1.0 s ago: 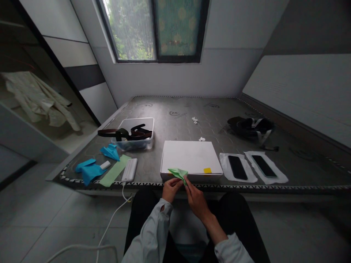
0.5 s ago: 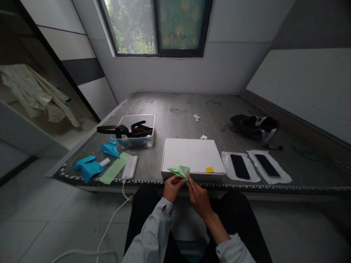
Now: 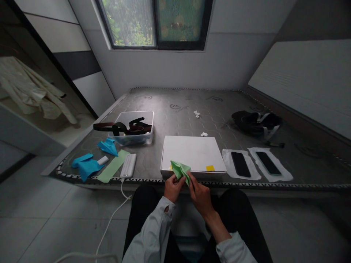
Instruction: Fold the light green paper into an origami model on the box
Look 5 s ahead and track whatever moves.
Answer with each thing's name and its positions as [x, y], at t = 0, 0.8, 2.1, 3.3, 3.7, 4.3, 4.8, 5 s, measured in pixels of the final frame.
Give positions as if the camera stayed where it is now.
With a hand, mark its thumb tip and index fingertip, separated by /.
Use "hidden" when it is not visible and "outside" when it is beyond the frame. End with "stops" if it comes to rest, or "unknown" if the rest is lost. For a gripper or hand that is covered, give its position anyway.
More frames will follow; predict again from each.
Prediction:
light green folded origami paper: [181, 170] [184, 181] [190, 180] [192, 185] [194, 184] [197, 184] [193, 189] [194, 194]
left hand: [186, 177]/[185, 175] [179, 177]/[179, 181] [184, 179]/[184, 173] [187, 181]/[184, 176] [186, 181]/[186, 179] [193, 192]/[191, 179] [187, 181]/[184, 185] [189, 184]/[187, 187]
right hand: [191, 183]/[187, 172] [195, 183]/[191, 178] [200, 183]/[195, 173] [195, 179]/[198, 172] [198, 177]/[199, 169] [200, 177]/[200, 170] [202, 177]/[194, 177] [197, 186]/[192, 178]

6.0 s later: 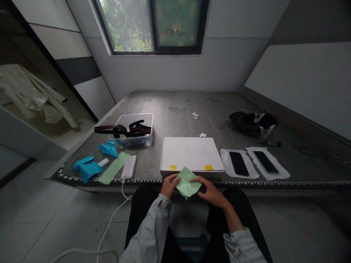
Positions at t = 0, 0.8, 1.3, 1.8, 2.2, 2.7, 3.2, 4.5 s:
light green folded origami paper: [187, 183] [190, 186] [192, 183] [191, 183] [190, 180] [185, 176] [186, 175] [186, 182]
left hand: [182, 177]/[182, 176] [188, 183]/[188, 180] [189, 190]/[189, 178] [188, 182]/[186, 180] [192, 187]/[190, 183] [187, 180]/[186, 180] [186, 179]/[185, 173] [182, 184]/[186, 173]
right hand: [198, 191]/[190, 182] [193, 181]/[191, 181] [197, 176]/[193, 175] [192, 181]/[190, 182] [194, 175]/[192, 177] [192, 180]/[192, 169] [188, 183]/[183, 174] [192, 185]/[185, 174]

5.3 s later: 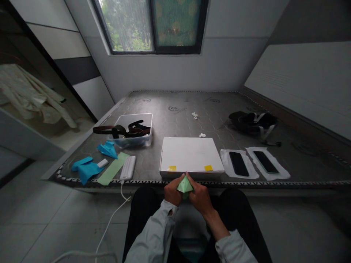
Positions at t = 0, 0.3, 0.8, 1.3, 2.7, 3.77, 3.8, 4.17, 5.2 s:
light green folded origami paper: [185, 186] [185, 186] [188, 184] [186, 181] [191, 182] [193, 189] [193, 189] [186, 184] [189, 181]
right hand: [192, 190]/[186, 173] [194, 189]/[185, 175] [196, 183]/[189, 175] [191, 189]/[187, 176] [194, 176]/[193, 173] [193, 178]/[196, 178] [193, 178]/[195, 178] [196, 187]/[189, 180] [192, 186]/[190, 178]

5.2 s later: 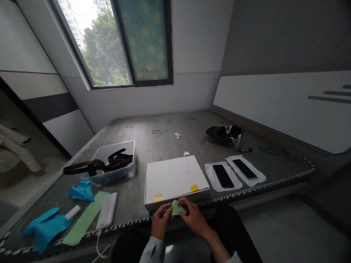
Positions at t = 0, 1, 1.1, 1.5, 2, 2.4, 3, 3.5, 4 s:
light green folded origami paper: [177, 208] [171, 204] [172, 205] [175, 214] [175, 208] [176, 211] [176, 211] [174, 201] [174, 200]
left hand: [173, 208]/[172, 204] [173, 208]/[171, 199] [173, 208]/[172, 201] [172, 214]/[174, 202] [170, 210]/[175, 204] [171, 211]/[175, 204] [171, 205]/[172, 206] [161, 202]/[158, 204] [162, 204]/[162, 206]
right hand: [180, 213]/[177, 205] [176, 213]/[171, 198] [177, 214]/[171, 200] [180, 211]/[172, 204] [181, 205]/[176, 205] [177, 204]/[178, 199] [178, 203]/[177, 204] [185, 195]/[187, 196] [185, 196]/[185, 193]

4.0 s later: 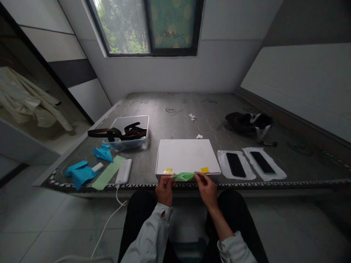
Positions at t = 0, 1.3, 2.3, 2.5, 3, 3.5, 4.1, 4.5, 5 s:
left hand: [172, 177]/[172, 179] [176, 179]/[175, 181] [181, 182]/[181, 178] [181, 182]/[182, 180] [181, 183]/[184, 178] [185, 186]/[185, 177] [182, 184]/[183, 176] [181, 183]/[183, 177] [180, 181]/[180, 177]
right hand: [196, 176]/[195, 173] [189, 181]/[186, 177] [191, 180]/[187, 176] [190, 181]/[186, 177] [190, 179]/[188, 177] [193, 176]/[190, 176] [188, 181]/[186, 175] [185, 186]/[186, 175] [186, 184]/[186, 177]

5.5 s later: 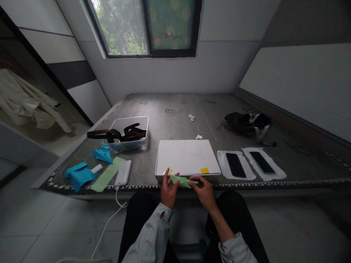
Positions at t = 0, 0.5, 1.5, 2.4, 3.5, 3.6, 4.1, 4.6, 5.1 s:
left hand: [178, 180]/[170, 169] [180, 181]/[177, 180] [180, 183]/[182, 178] [180, 184]/[186, 180] [183, 182]/[181, 179] [181, 181]/[180, 180] [175, 177]/[175, 177] [176, 178]/[178, 175] [176, 179]/[178, 174]
right hand: [189, 181]/[190, 179] [189, 182]/[187, 179] [190, 182]/[186, 178] [187, 185]/[185, 181] [187, 181]/[185, 182] [190, 178]/[186, 182] [196, 175]/[192, 180] [194, 175]/[190, 176] [191, 180]/[189, 177]

